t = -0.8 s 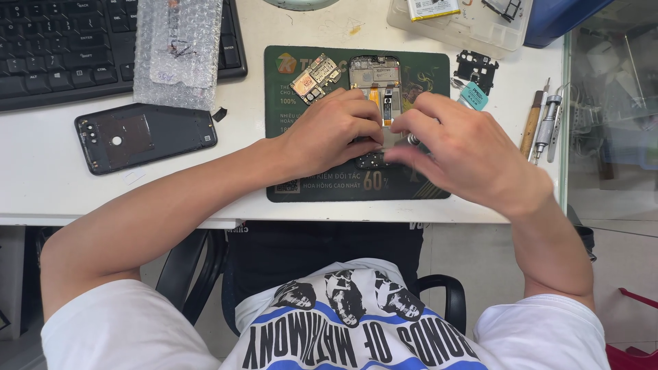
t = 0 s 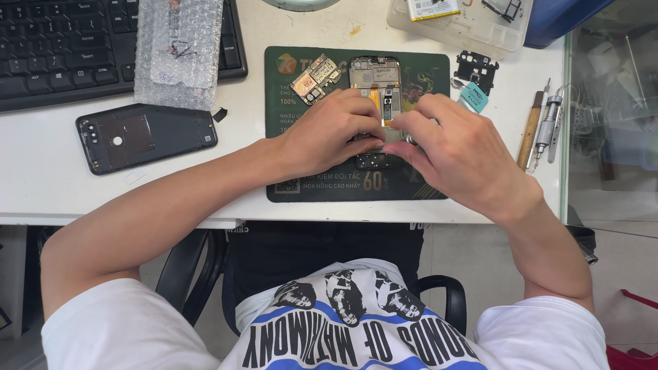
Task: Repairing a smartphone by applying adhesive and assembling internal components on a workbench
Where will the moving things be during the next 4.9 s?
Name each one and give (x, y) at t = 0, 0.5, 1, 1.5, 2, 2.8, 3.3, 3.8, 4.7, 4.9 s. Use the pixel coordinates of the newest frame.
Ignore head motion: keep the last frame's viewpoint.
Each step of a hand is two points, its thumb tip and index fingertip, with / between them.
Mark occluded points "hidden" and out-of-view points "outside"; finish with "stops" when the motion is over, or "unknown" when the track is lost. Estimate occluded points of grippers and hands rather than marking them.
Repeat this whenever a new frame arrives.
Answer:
silver precision screwdriver: (410, 139) (412, 147) (419, 143) (438, 136) (429, 136) (428, 146) (405, 157) (410, 165) (420, 154) (437, 146)
left hand: (381, 145)/(382, 140) (382, 146)/(380, 143) (384, 156)/(382, 147) (385, 160)/(381, 149) (385, 156)/(381, 149) (383, 148)/(382, 145) (386, 147)/(373, 144) (382, 148)/(380, 145) stops
right hand: (388, 144)/(402, 124) (411, 154)/(387, 146) (407, 153)/(398, 129) (424, 146)/(425, 110) (417, 146)/(414, 108) (414, 156)/(406, 121) (389, 166)/(385, 148) (422, 167)/(385, 163) (401, 165)/(398, 127) (423, 159)/(420, 117)

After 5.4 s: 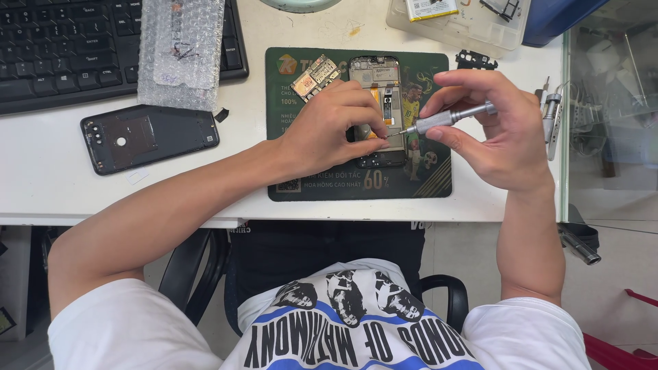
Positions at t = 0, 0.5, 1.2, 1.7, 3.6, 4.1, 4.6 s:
silver precision screwdriver: (448, 117) (441, 119) (442, 127) (410, 133) (399, 142) (403, 139) (408, 135)
left hand: (390, 143)/(381, 136) (388, 140)/(381, 135) (384, 131)/(382, 128) (371, 133)/(373, 132) unknown
right hand: (425, 130)/(442, 79) (417, 131)/(431, 81) (409, 140)/(437, 80) (393, 143)/(392, 105) (385, 141)/(390, 135) (385, 138)/(391, 131) (385, 140)/(388, 116)

